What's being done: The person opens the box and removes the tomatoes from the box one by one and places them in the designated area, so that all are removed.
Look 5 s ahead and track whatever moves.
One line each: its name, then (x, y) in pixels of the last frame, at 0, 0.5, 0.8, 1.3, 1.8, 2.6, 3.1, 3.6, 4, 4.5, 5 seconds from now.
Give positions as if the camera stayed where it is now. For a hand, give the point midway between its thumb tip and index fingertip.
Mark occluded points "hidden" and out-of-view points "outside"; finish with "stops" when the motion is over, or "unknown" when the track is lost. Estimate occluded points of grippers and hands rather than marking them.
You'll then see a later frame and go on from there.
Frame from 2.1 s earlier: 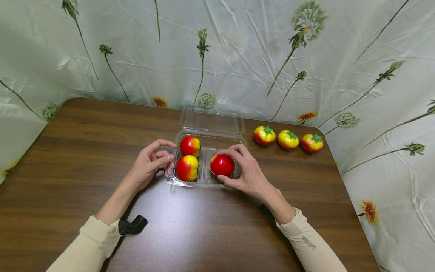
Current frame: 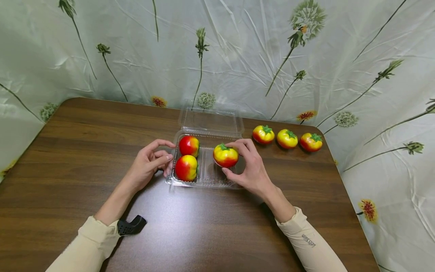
red and yellow tomato: (226, 156) (245, 147) (256, 146) (263, 149) (260, 153) (265, 154) stops
right hand: (223, 158) (241, 149) (253, 146) (260, 151) (259, 155) (267, 156) (263, 155) (261, 154) (261, 155) (259, 153) (257, 151)

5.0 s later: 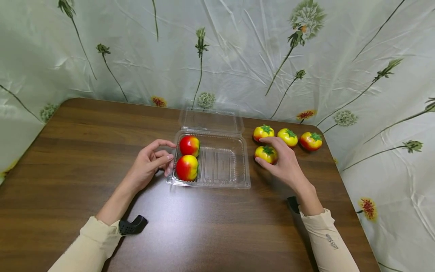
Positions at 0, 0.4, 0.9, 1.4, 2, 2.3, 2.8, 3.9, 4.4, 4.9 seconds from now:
right hand: (257, 151) (249, 147) (232, 146) (215, 150) (191, 162) (186, 167) (187, 168) (189, 167) stops

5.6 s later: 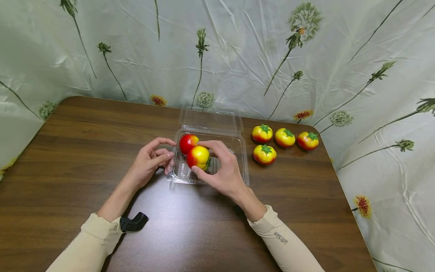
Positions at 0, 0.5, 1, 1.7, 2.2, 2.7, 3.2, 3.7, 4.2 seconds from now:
red and yellow tomato: (198, 158) (204, 154) (212, 152) (227, 149) (241, 146) (261, 144) (280, 144) (289, 147) (289, 151)
right hand: (193, 157) (200, 152) (204, 150) (220, 146) (234, 144) (254, 141) (274, 140) (285, 142) (285, 148)

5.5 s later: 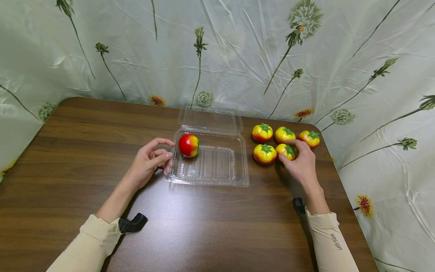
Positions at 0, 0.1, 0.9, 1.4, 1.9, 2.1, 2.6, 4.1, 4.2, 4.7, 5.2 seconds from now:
right hand: (283, 148) (283, 148) (286, 145) (284, 144) (275, 139) (270, 136) (258, 128) (208, 126) (203, 128) (187, 141) (186, 145)

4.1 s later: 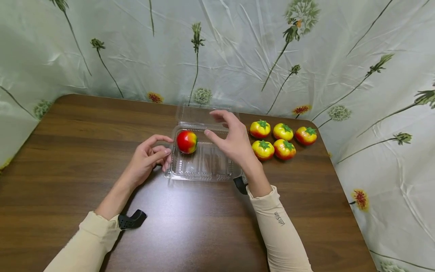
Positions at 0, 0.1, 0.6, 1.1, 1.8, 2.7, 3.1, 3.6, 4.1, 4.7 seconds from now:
red and yellow tomato: (187, 141) (187, 141) (187, 141) (186, 141) (186, 143) (186, 143) (186, 144) (190, 141) (198, 143) (218, 141)
right hand: (206, 123) (202, 124) (185, 138) (184, 142) (182, 143) (181, 143) (181, 142) (186, 139) (191, 142) (214, 139)

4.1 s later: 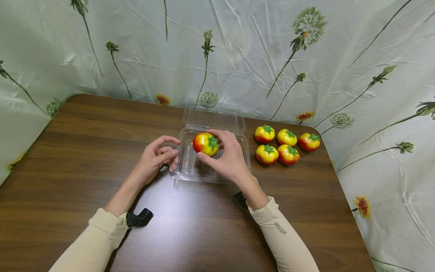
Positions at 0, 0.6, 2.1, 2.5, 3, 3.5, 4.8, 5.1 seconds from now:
red and yellow tomato: (206, 144) (226, 143) (276, 138) (293, 138) (319, 139) (325, 147) (312, 158) (311, 159)
right hand: (200, 143) (221, 141) (274, 135) (291, 135) (319, 136) (325, 144) (311, 154) (310, 151)

